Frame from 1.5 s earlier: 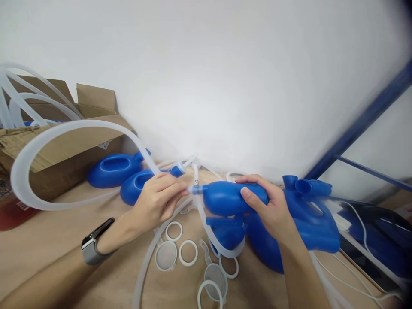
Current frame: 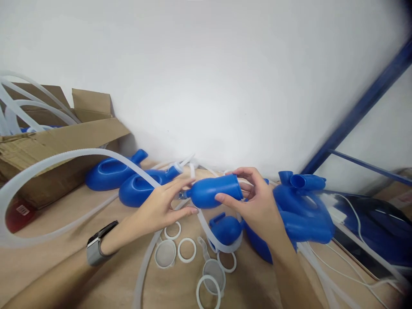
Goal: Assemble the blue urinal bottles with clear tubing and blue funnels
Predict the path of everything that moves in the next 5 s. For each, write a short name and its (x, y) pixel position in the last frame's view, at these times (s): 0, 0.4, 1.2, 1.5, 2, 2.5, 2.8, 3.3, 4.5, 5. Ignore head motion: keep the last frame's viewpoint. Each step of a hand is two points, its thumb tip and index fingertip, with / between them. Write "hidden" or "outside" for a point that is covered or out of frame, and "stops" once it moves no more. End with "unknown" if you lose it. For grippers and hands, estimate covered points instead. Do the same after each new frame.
blue funnel cup with handle: (215, 191) (167, 167) (175, 187) (179, 192) (181, 192) (181, 194) (181, 195) (182, 198) (137, 144) (144, 149)
clear corrugated tube: (58, 157) (41, 153) (45, 137) (53, 149) (51, 147) (49, 146) (48, 146) (47, 147) outside outside
white plastic ring: (187, 250) (187, 250) (208, 189) (204, 194) (206, 193) (207, 195) (206, 196) (207, 198) (147, 128) (157, 136)
left hand: (198, 209)/(200, 181) (171, 186)/(170, 157) (171, 203)/(180, 168) (177, 207)/(186, 173) (178, 209)/(188, 171) (179, 212)/(189, 171) (180, 216)/(190, 173) (184, 218)/(190, 175) (137, 160)/(133, 139) (143, 163)/(143, 143)
right hand: (212, 194)/(228, 176) (181, 222)/(188, 202) (207, 199)/(209, 174) (206, 207)/(200, 182) (210, 206)/(202, 181) (213, 206)/(203, 183) (212, 208)/(202, 184) (212, 209)/(202, 183) (199, 212)/(192, 198) (203, 195)/(204, 188)

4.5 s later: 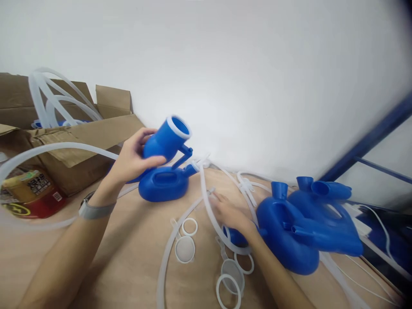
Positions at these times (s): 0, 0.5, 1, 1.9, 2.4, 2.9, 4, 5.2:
blue funnel cup with handle: (166, 142) (169, 148) (183, 167) (215, 199) (214, 205) (214, 220) (216, 203) (202, 191)
clear corrugated tube: (42, 149) (54, 148) (84, 144) (108, 142) (107, 150) (139, 152) (157, 159) (150, 151)
white plastic ring: (179, 127) (184, 135) (200, 162) hidden hidden hidden hidden hidden
translucent lid with strap: hidden hidden (231, 181) (243, 199) (241, 204) (244, 211) hidden hidden
left hand: (167, 158)/(161, 137) (170, 161)/(168, 141) (185, 179)/(183, 159) (210, 215)/(219, 176) (214, 221)/(214, 204) (213, 192)/(209, 232) (211, 195)/(203, 165) (203, 184)/(191, 150)
right hand: (214, 212)/(207, 197) (218, 195)/(219, 188) (229, 180)/(224, 174) (225, 224)/(228, 177) (216, 223)/(218, 187) (231, 243)/(220, 197) (237, 188)/(224, 182) (223, 196)/(213, 184)

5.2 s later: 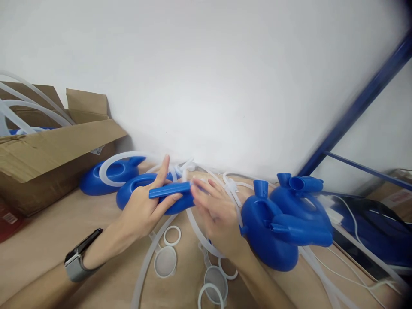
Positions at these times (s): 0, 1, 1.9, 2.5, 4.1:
blue funnel cup with handle: (176, 197) (186, 206) (90, 131) (146, 158) (123, 150)
clear corrugated tube: (115, 158) (114, 159) hidden outside (50, 163)
blue urinal bottle: (136, 191) (136, 191) (136, 191) (136, 191) (153, 182)
left hand: (177, 189)/(166, 154) (184, 198)/(176, 161) (94, 149)/(120, 148) (155, 162)/(146, 147) (104, 160)/(105, 156)
right hand: (198, 201)/(183, 189) (205, 197)/(201, 192) (180, 226)/(174, 199) (161, 188)/(162, 170) (181, 188)/(178, 173)

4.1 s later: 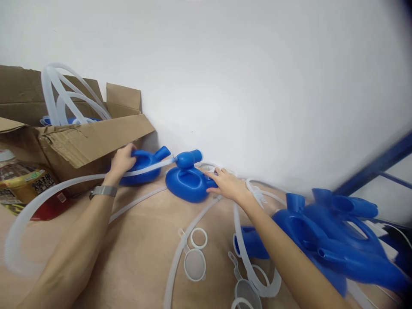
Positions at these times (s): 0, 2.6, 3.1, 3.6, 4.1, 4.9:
blue urinal bottle: (140, 168) (156, 189) (159, 193) (160, 196) (169, 212) (181, 203)
blue urinal bottle: (189, 184) (168, 165) stops
white plastic ring: (199, 238) (191, 282) outside outside (256, 202) (246, 214)
left hand: (138, 154)/(138, 150) (180, 183)/(170, 171) (183, 186)/(173, 175) (185, 188)/(176, 178) (194, 203)/(186, 191) (199, 202)/(192, 188)
right hand: (208, 190)/(204, 175) outside outside outside (254, 208)/(266, 215) (239, 235)/(240, 196)

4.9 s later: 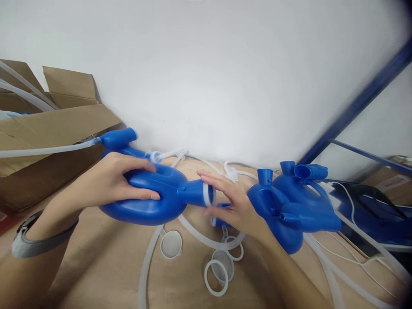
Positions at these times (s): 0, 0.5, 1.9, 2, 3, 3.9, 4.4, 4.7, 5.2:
blue urinal bottle: (145, 196) (158, 207) (136, 180) (137, 185) (119, 199) (128, 215) (123, 215) stops
white plastic ring: (207, 194) (226, 216) (212, 187) (208, 178) (183, 178) (170, 176) (173, 176) stops
translucent lid with strap: (171, 245) (171, 245) (171, 245) (171, 245) (193, 228) (218, 191) (206, 182) (204, 189) (207, 171)
blue funnel cup with handle: (221, 217) (221, 217) (221, 217) (221, 217) (221, 217) (221, 217) (221, 217) (225, 213) (236, 179)
clear corrugated tube: (198, 236) (198, 236) (198, 236) (198, 236) (198, 236) (198, 236) (198, 236) (198, 236) (218, 244)
left hand: (159, 191)/(155, 178) (167, 207)/(163, 189) (173, 197)/(162, 185) (160, 190)/(149, 175) (143, 186)/(135, 177) (153, 191)/(155, 176) (210, 195)/(212, 167) (203, 197)/(211, 178) (205, 189)/(213, 154)
right hand: (201, 215)/(198, 177) (198, 224)/(215, 172) (202, 182)/(205, 163) (200, 191)/(203, 164) (194, 217)/(188, 222) (220, 186)/(211, 180) (224, 225)/(211, 190) (225, 224)/(216, 204) (227, 190)/(227, 163)

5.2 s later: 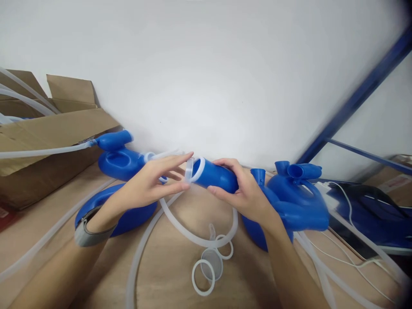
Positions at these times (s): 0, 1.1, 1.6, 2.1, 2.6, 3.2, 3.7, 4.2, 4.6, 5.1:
translucent lid with strap: (189, 169) (199, 178) (202, 161) (213, 156) (204, 165) (218, 158) (214, 159) (219, 156) (226, 168) (237, 172)
blue funnel cup with handle: (215, 176) (214, 194) (210, 186) (218, 182) (211, 193) (226, 188) (221, 189) (223, 186) (232, 197) (230, 200)
clear corrugated tube: (192, 237) (192, 238) (192, 239) (193, 240) (192, 239) (190, 241) (188, 242) (191, 240) (196, 241) (198, 242)
left hand: (187, 187)/(195, 153) (197, 195)/(207, 155) (199, 186)/(199, 156) (185, 173)/(195, 156) (201, 188)/(195, 169) (189, 174)/(199, 166) (185, 177)/(199, 174) (186, 176)/(202, 173) (198, 196)/(210, 190) (195, 188)/(208, 182)
right hand: (208, 187)/(210, 162) (207, 180)/(198, 167) (196, 203)/(207, 153) (206, 190)/(218, 148) (200, 204)/(206, 158) (211, 193)/(223, 147) (205, 196)/(218, 148) (216, 178)/(221, 149) (236, 163)/(217, 160) (231, 181)/(229, 166)

